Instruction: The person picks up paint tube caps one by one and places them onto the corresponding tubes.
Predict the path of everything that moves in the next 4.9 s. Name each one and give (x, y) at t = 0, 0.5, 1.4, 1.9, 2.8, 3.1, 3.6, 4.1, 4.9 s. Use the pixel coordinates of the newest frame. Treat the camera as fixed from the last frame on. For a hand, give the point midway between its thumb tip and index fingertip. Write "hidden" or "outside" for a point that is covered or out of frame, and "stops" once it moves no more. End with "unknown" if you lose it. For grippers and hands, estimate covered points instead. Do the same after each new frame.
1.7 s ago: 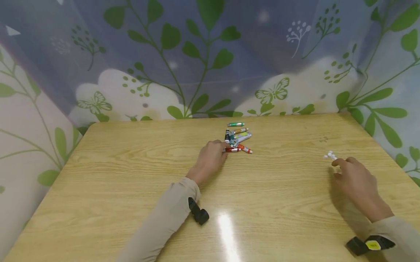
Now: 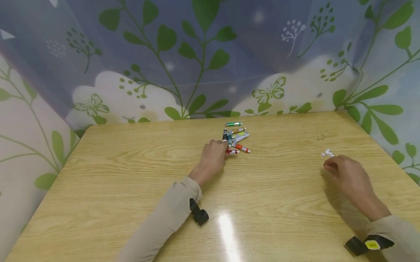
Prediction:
dark red paint tube: (232, 152) (230, 158) (237, 174) (237, 178) (237, 181) stops
small white cap: hidden hidden (263, 176) (251, 178) (249, 180) stops
left hand: (226, 152) (225, 157) (230, 172) (230, 177) (230, 179) (230, 179) stops
right hand: (320, 165) (300, 165) (260, 175) (250, 176) (248, 178) (247, 179) (247, 179) (249, 177) (246, 181)

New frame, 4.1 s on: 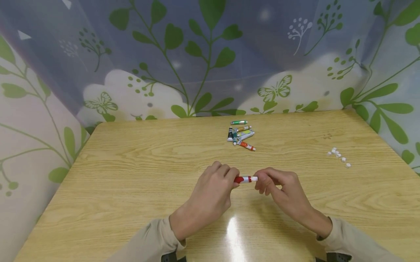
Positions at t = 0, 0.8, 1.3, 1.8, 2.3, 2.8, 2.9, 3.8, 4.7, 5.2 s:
dark red paint tube: (243, 179) (242, 180) (242, 180) (242, 180) (243, 180) (245, 182) (245, 182) (242, 185) (183, 191) (190, 189)
small white cap: (255, 178) (255, 179) (254, 179) (254, 180) (255, 179) (256, 179) (255, 180) (251, 182) (185, 185) (194, 182)
left hand: (236, 178) (235, 179) (235, 178) (235, 178) (236, 178) (239, 181) (239, 182) (236, 185) (183, 196) (188, 199)
right hand: (254, 174) (251, 178) (251, 178) (250, 179) (251, 178) (252, 179) (252, 179) (253, 183) (264, 184) (268, 186)

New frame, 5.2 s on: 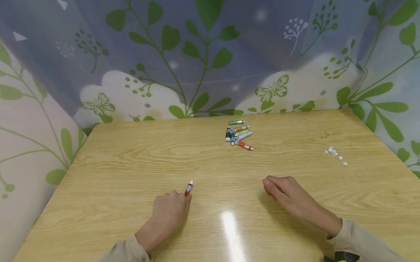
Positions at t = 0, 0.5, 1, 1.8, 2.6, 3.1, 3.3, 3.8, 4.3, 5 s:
orange paint tube: (245, 146) (245, 146) (245, 146) (245, 146) (250, 148) (249, 150) stops
small white cap: (345, 164) (345, 164) (345, 164) hidden hidden hidden hidden (336, 190) (320, 196) (306, 192)
left hand: (186, 199) (188, 199) (205, 175) (240, 150) (244, 145) (244, 149) (242, 151) stops
right hand: (266, 185) (266, 185) (279, 176) (321, 160) (334, 160) (334, 162) (334, 160) (328, 167) (314, 191) (298, 190)

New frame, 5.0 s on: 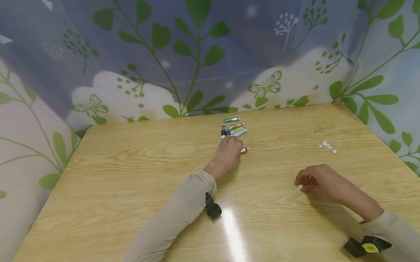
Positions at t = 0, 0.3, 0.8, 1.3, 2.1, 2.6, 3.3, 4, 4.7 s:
orange paint tube: (243, 150) (244, 149) (244, 152) (251, 164) (247, 163) (246, 169) (244, 175) (245, 180) (244, 181)
small white cap: (301, 186) (299, 187) (297, 181) (289, 181) (285, 175) (271, 171) (258, 174) (256, 178) (255, 179)
left hand: (236, 150) (236, 150) (235, 152) (241, 165) (239, 163) (240, 168) (239, 175) (239, 179) (240, 181)
right hand: (294, 185) (294, 185) (292, 180) (285, 180) (280, 174) (268, 172) (255, 174) (253, 177) (252, 178)

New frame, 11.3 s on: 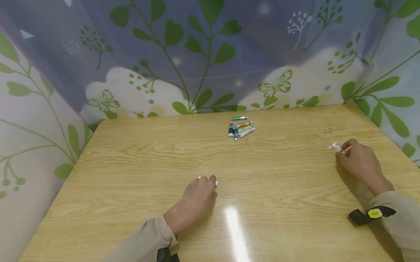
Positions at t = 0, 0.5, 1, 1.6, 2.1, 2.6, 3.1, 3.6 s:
orange paint tube: (216, 186) (210, 196) stops
teal paint tube: (236, 132) (236, 132) (236, 132) (237, 131) (239, 131) (236, 132) (235, 135) (241, 141)
left hand: (213, 187) (225, 157) (231, 139) (234, 135) (234, 137) (229, 134) (230, 130) (237, 133)

